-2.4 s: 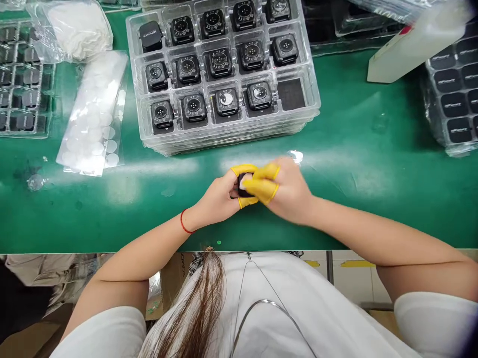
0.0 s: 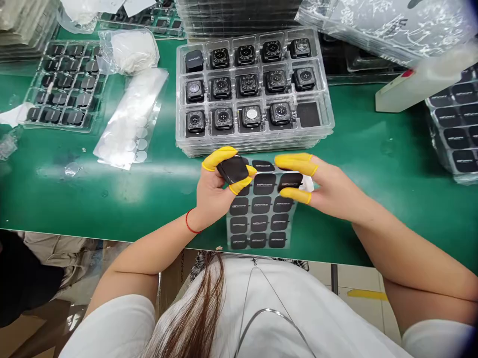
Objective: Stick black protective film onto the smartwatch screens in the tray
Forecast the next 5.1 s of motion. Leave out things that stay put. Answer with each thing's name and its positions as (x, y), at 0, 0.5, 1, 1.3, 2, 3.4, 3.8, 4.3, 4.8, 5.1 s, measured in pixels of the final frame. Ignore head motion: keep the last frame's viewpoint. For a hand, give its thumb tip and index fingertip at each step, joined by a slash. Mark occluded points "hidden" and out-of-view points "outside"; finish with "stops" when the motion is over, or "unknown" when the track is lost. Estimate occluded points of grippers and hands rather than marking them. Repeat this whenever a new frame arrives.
white wiping cloth: (307, 183) (307, 183) (307, 183) (307, 183) (307, 183) (307, 183) (307, 183) (252, 196) (263, 162) (263, 162)
clear backing sheet of black films: (261, 207) (266, 202) (263, 227) (261, 227) (261, 227) (259, 238) (269, 234) (264, 233) (272, 218) (274, 208)
black smartwatch: (233, 169) (235, 166) (261, 196) (262, 195) (261, 195) (310, 115) stops
black smartwatch: (280, 113) (280, 113) (280, 113) (280, 113) (280, 113) (254, 191) (255, 194) (254, 199) (253, 183) (244, 172)
black protective film with logo: (290, 181) (296, 178) (266, 197) (264, 194) (263, 194) (310, 114) stops
left hand: (255, 179)/(235, 150) (254, 179)/(242, 151) (273, 208)/(270, 179) (272, 210)/(271, 179) (272, 209)/(271, 179) (272, 211)/(261, 157) (268, 209)/(265, 180) (270, 211)/(268, 183) (265, 201)/(260, 169) (261, 191)/(251, 157)
right hand: (279, 188)/(274, 171) (300, 170)/(297, 167) (271, 182)/(269, 185) (266, 183)/(265, 184) (267, 182)/(264, 185) (260, 185)/(249, 186) (317, 168)/(320, 159) (256, 193)/(250, 195) (274, 177)/(272, 168) (283, 176)/(276, 174)

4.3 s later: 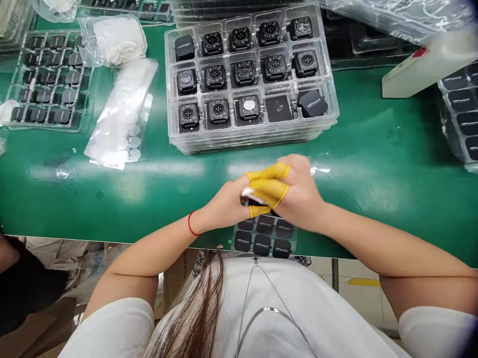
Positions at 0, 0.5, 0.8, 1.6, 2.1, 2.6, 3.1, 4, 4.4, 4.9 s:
white wiping cloth: (251, 194) (262, 157) (262, 157) (262, 157) (262, 157) (262, 157) (262, 157) (260, 157) (255, 167) (250, 152)
clear backing sheet of black films: (264, 232) (273, 217) (275, 206) (261, 225) (259, 228) (262, 213) (258, 211) (273, 228) (272, 224) (264, 210)
black smartwatch: (254, 197) (252, 179) (242, 169) (260, 188) (262, 190) (276, 109) stops
black smartwatch: (249, 107) (249, 107) (249, 107) (249, 107) (249, 107) (249, 107) (250, 95) (252, 182) (253, 181) (245, 174)
black protective film with logo: hidden (276, 186) (278, 179) (262, 187) (264, 191) hidden hidden (279, 106) stops
left hand: (270, 209)/(267, 180) (265, 198)/(259, 165) (261, 189)/(249, 153) (270, 204)/(268, 172) (269, 205)/(271, 178) (260, 194)/(264, 170) (255, 183)/(249, 153) (267, 198)/(259, 169) (267, 200)/(263, 172) (257, 189)/(251, 158)
right hand: (256, 191)/(249, 193) (274, 173)/(271, 163) (284, 171)/(277, 169) (264, 176)/(261, 174) (255, 189)/(254, 171) (264, 102)/(261, 101) (262, 100)/(254, 105) (271, 161)/(267, 159) (254, 185)/(249, 191) (267, 174)/(263, 170)

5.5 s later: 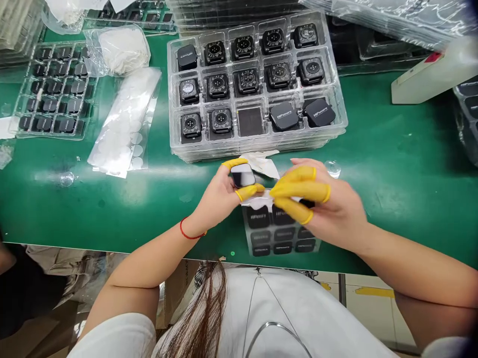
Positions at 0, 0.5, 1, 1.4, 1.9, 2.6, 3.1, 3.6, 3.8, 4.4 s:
white wiping cloth: (261, 164) (261, 164) (261, 164) (261, 164) (261, 164) (261, 164) (261, 164) (243, 204) (257, 191) (248, 166)
clear backing sheet of black films: (281, 224) (274, 240) (273, 239) (262, 242) (256, 242) (262, 245) (282, 254) (265, 246) (265, 244) (271, 212)
black smartwatch: (243, 176) (261, 197) (260, 193) (251, 116) (251, 119) stops
black smartwatch: (221, 120) (221, 120) (221, 120) (221, 120) (214, 126) (250, 190) (259, 198) (255, 195) (255, 192) (232, 177)
black protective film with logo: hidden (263, 196) (261, 193) (251, 116) (251, 118) stops
left hand: (263, 189)/(250, 166) (271, 211)/(270, 181) (271, 214)/(270, 182) (263, 202)/(259, 165) (256, 196)/(261, 177) (269, 206)/(253, 157) (274, 219)/(269, 185) (269, 216)/(267, 185) (271, 215)/(267, 184) (251, 196)/(233, 154)
right hand: (274, 193)/(270, 198) (265, 189)/(267, 189) (261, 194)/(263, 178) (256, 110)/(253, 107) (205, 134)/(223, 129) (256, 183)/(243, 183) (293, 170)/(288, 159) (259, 199)/(255, 204) (255, 195)/(252, 198) (290, 163)/(286, 163)

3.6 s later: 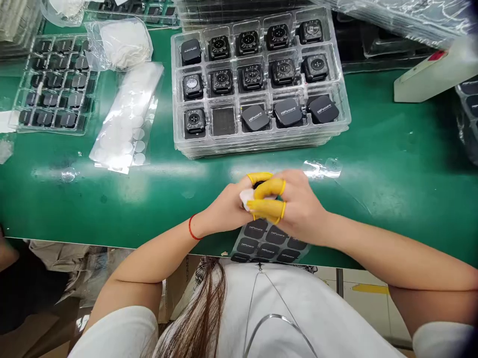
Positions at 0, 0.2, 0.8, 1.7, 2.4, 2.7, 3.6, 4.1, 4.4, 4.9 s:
white wiping cloth: (247, 199) (261, 187) (252, 162) (252, 162) (252, 162) (252, 162) (252, 162) (252, 162) (269, 162) (248, 189)
clear backing sheet of black films: (269, 241) (269, 239) (276, 206) (272, 225) (268, 231) (263, 232) (272, 224) (273, 237) (268, 226) (263, 232)
black smartwatch: (258, 191) (258, 188) (238, 171) (263, 190) (264, 187) (224, 118) stops
black smartwatch: (194, 120) (194, 120) (194, 120) (194, 120) (194, 120) (194, 120) (252, 176) (261, 189) (260, 188) (254, 191)
black protective film with logo: hidden hidden (299, 173) (265, 190) (265, 188) (224, 117) stops
left hand: (273, 211)/(271, 181) (275, 210)/(271, 179) (257, 190)/(239, 148) (273, 206)/(270, 174) (272, 206)/(269, 171) (267, 204)/(270, 174) (270, 197)/(249, 147) (274, 210)/(270, 179) (268, 205)/(268, 171) (269, 207)/(270, 176)
right hand: (263, 194)/(259, 199) (260, 189)/(256, 193) (295, 158)/(290, 159) (266, 179)/(268, 178) (258, 189)/(257, 166) (224, 100)/(223, 103) (251, 171)/(239, 169) (283, 165)/(276, 159) (265, 171)/(260, 171) (259, 181)/(253, 185)

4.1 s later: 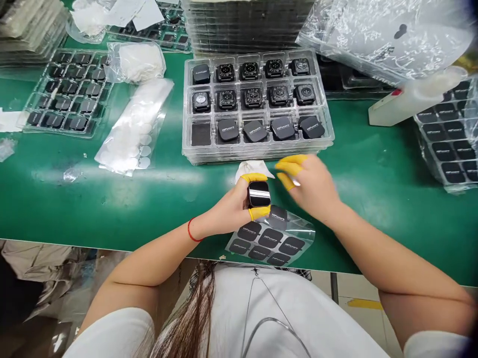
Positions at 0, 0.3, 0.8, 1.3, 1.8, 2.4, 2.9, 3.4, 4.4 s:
white wiping cloth: (253, 169) (267, 171) (247, 194) (250, 171) stops
clear backing sheet of black films: (270, 237) (266, 227) (261, 233) (273, 211) (263, 229) (260, 230) (260, 236) (257, 234) (271, 233)
black smartwatch: (259, 194) (258, 193) (253, 195) (246, 176) (258, 193) (258, 191) (200, 135) stops
black smartwatch: (201, 100) (201, 100) (201, 100) (201, 100) (201, 100) (201, 100) (201, 100) (198, 102) (261, 196)
black protective film with logo: hidden hidden hidden (273, 186) (263, 191) (259, 191) (200, 135) stops
left hand: (271, 212)/(267, 184) (266, 207)/(266, 178) (266, 210)/(267, 182) (258, 193)/(249, 158) (265, 204)/(264, 176) (265, 207)/(265, 179) (261, 201)/(263, 185) (259, 201)/(264, 187) (270, 213)/(268, 184)
right hand: (278, 174)/(272, 169) (262, 178)/(258, 178) (258, 185)/(252, 189) (275, 181)/(268, 178) (267, 181)/(265, 181) (259, 189)/(258, 173) (205, 120)/(201, 121) (199, 90)/(206, 95) (258, 176)/(251, 175)

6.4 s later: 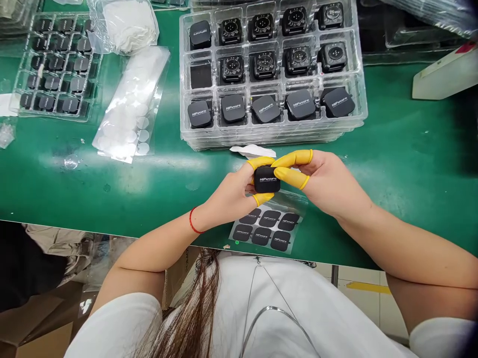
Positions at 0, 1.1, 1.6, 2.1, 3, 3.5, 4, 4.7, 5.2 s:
white wiping cloth: (252, 151) (252, 151) (252, 151) hidden hidden (267, 153) stops
clear backing sheet of black films: (267, 223) (267, 220) (267, 220) (279, 230) (273, 184) (278, 183) (271, 222) (271, 221) (270, 211)
black smartwatch: (266, 179) (199, 75) stops
black smartwatch: (232, 69) (230, 69) (253, 173) (266, 186) (229, 148) (234, 148) (265, 183) (267, 183) (265, 38)
black protective film with logo: (267, 180) (199, 74) stops
black protective film with logo: hidden hidden hidden hidden (301, 174) (307, 168) (271, 185) (268, 183) (265, 35)
left hand: (274, 196)/(275, 165) (266, 188)/(272, 169) (273, 187)/(259, 137) (278, 209)/(277, 173) (250, 172)/(234, 121) (256, 166)/(245, 133) (276, 202)/(276, 167) (276, 201)/(276, 166) (270, 185)/(257, 141)
right hand: (270, 170)/(271, 171) (232, 84)/(239, 65) (260, 166)/(251, 167) unknown

